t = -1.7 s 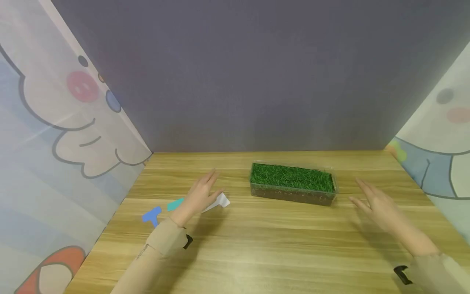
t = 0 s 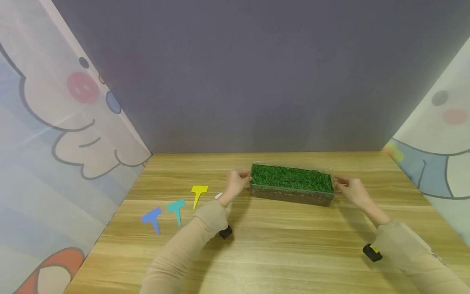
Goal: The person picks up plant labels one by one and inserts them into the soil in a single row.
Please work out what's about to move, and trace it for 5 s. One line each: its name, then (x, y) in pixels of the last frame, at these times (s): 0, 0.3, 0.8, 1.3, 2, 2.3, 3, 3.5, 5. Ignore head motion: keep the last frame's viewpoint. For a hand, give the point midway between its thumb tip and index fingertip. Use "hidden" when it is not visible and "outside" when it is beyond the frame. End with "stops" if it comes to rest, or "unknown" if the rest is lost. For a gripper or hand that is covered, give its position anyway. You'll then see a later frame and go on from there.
clear planter box with grass: (292, 184) (291, 184) (286, 183) (279, 183) stops
left hand: (251, 176) (250, 176) (245, 178) (237, 180) (237, 181) (237, 181) (236, 181) (237, 182) (227, 196)
right hand: (340, 182) (340, 182) (334, 179) (324, 178) stops

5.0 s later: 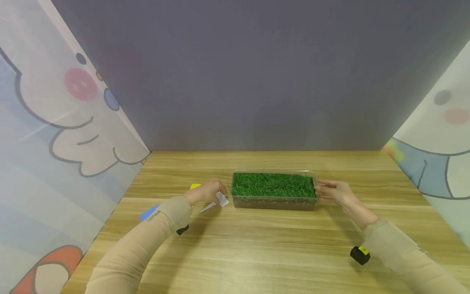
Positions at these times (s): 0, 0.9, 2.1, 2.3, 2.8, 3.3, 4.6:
white T-shaped plant label: (219, 201) (219, 201) (215, 204) (216, 203) (212, 198) (212, 191) (228, 166)
left hand: (221, 202) (221, 204) (219, 204) (219, 203) (217, 198) (218, 189) (235, 163)

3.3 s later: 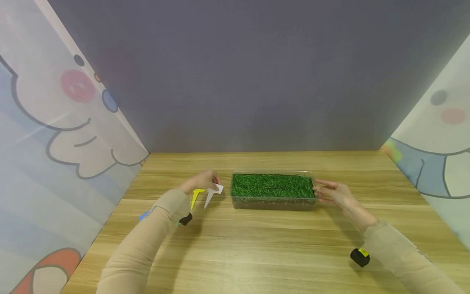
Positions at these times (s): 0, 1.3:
white T-shaped plant label: (211, 192) (227, 167)
left hand: (217, 190) (234, 164)

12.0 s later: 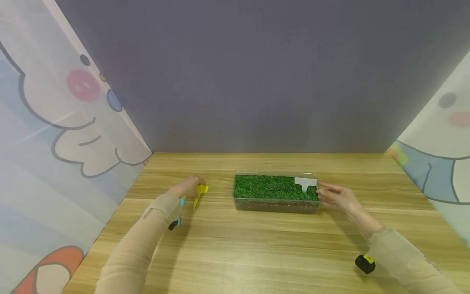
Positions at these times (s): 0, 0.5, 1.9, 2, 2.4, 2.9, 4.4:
yellow T-shaped plant label: (201, 191) (200, 191) (196, 193) (194, 193) (198, 184) (202, 175) (238, 161)
left hand: (198, 194) (198, 195) (198, 192) (197, 191) (199, 182) (204, 173) (242, 159)

